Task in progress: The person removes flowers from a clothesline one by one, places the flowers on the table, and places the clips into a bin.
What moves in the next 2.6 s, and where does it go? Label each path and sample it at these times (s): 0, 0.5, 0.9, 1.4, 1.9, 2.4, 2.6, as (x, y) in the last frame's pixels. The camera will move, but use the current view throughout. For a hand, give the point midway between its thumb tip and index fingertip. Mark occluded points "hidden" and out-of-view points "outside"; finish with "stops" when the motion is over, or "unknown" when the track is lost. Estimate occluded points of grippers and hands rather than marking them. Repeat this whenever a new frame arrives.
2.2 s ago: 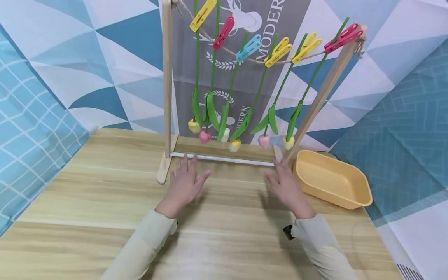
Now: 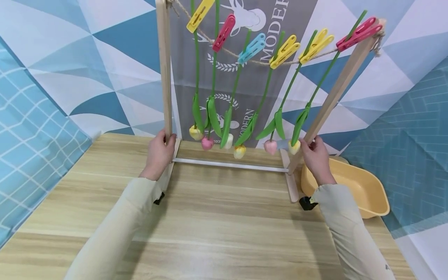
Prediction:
right hand: (304, 136) (304, 137) (303, 138) (304, 139) (306, 142) (309, 144) (309, 145)

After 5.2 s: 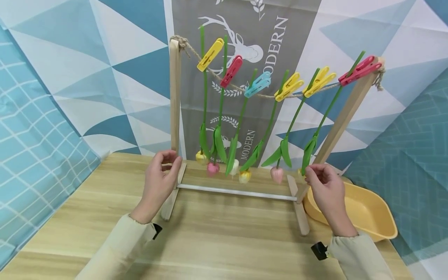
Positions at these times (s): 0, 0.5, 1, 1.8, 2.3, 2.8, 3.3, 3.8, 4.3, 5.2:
left hand: (173, 157) (178, 155) (182, 154) (187, 144) (189, 138) (189, 135) (191, 129) (195, 124) (199, 115) (204, 104)
right hand: (306, 169) (283, 167) (264, 164) (237, 150) (229, 139) (223, 133) (216, 123) (209, 101) (208, 65) (213, 49)

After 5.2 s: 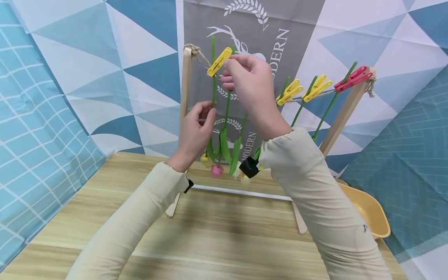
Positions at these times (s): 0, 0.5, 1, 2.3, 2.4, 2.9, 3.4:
right hand: (223, 57) (221, 49) (222, 50) (215, 52) (214, 52) (214, 53) (219, 46)

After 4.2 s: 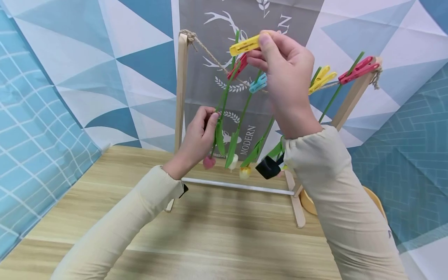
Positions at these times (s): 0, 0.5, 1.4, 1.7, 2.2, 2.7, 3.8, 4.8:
yellow tulip: (220, 117) (219, 130) (215, 166) (215, 174) (217, 186) (218, 192) (219, 201) (219, 205)
yellow clothespin: (246, 45) (279, 81) (315, 133) (325, 146) (335, 169) (334, 183) (317, 197) (317, 201)
left hand: (214, 115) (220, 131) (232, 166) (235, 177) (236, 190) (236, 197) (236, 206) (233, 208)
right hand: (254, 32) (287, 71) (321, 126) (332, 140) (342, 164) (340, 180) (317, 194) (315, 203)

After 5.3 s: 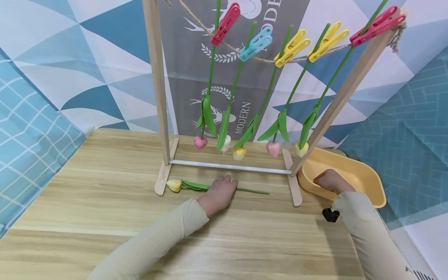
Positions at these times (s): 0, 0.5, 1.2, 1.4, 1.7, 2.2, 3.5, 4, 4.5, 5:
left hand: (226, 191) (227, 191) (224, 190) (226, 188) (222, 183) (206, 175) (185, 139) (186, 128) (183, 113) (188, 99)
right hand: (313, 182) (310, 175) (298, 172) (290, 173) (278, 172) (262, 171) (243, 146) (241, 132) (239, 115) (231, 89)

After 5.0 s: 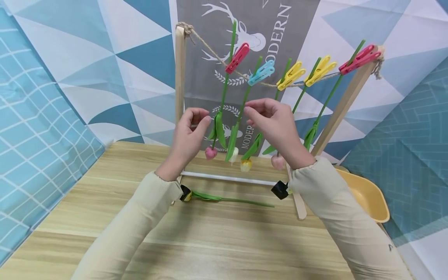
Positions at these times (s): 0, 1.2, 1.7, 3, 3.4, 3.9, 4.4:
pink tulip: (222, 106) (224, 103) (225, 102) (221, 101) (215, 102) (212, 117) (201, 143)
red clothespin: (237, 58) (237, 58) (238, 57) (236, 61) (256, 38) (281, 61) (299, 100)
left hand: (204, 115) (219, 88) (224, 87) (226, 88) (222, 92) (218, 115) (220, 141)
right hand: (241, 108) (240, 49) (243, 41) (239, 43) (263, 22) (292, 48) (309, 91)

